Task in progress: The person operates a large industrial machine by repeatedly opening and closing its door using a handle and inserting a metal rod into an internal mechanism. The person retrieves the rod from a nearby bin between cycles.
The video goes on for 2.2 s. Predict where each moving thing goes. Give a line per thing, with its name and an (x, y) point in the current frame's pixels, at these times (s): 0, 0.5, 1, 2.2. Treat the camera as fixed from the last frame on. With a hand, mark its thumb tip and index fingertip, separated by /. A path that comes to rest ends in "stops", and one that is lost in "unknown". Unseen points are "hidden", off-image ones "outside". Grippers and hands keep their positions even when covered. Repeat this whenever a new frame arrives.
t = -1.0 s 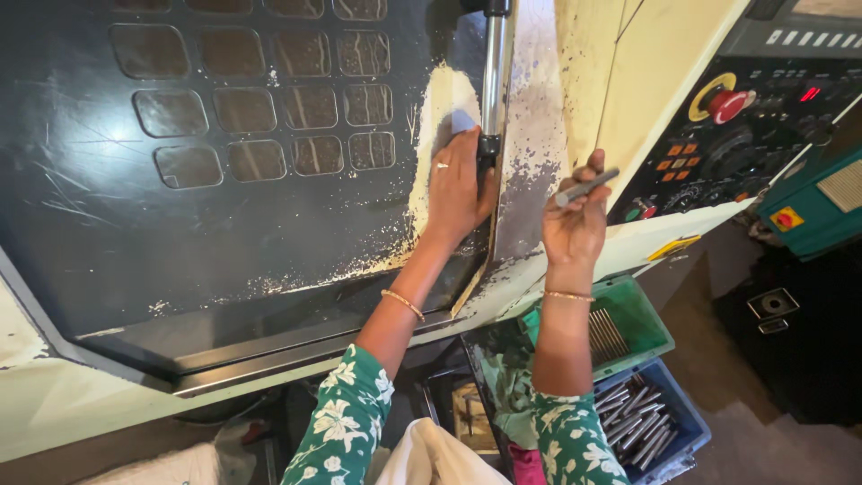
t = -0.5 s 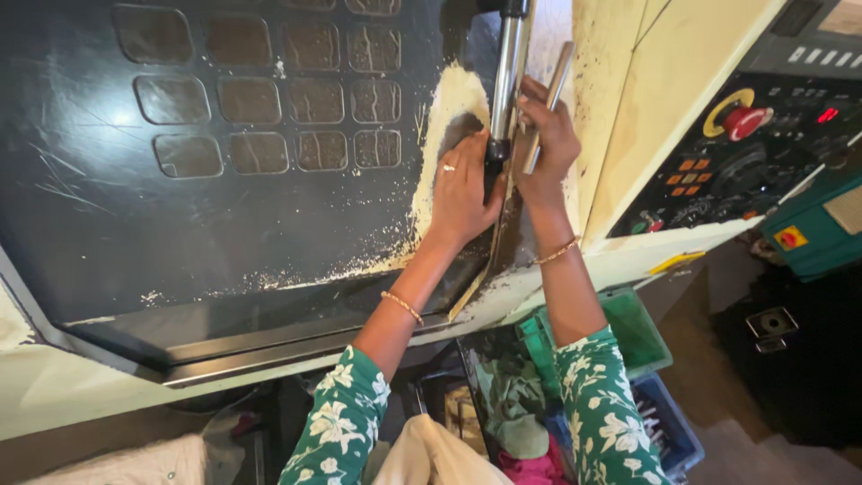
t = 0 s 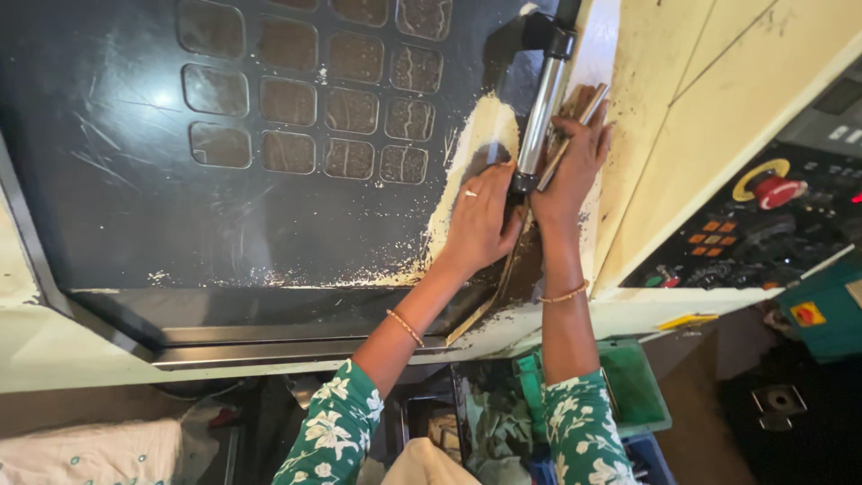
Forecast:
metal rod: (571, 137) (563, 138) (555, 138) (551, 137)
left hand: (516, 208)/(511, 163) (504, 208)/(501, 163) (495, 205)/(490, 160) (492, 204)/(489, 159)
right hand: (541, 145)/(558, 124) (534, 140)/(548, 125) (525, 140)/(539, 124) (523, 139)/(535, 127)

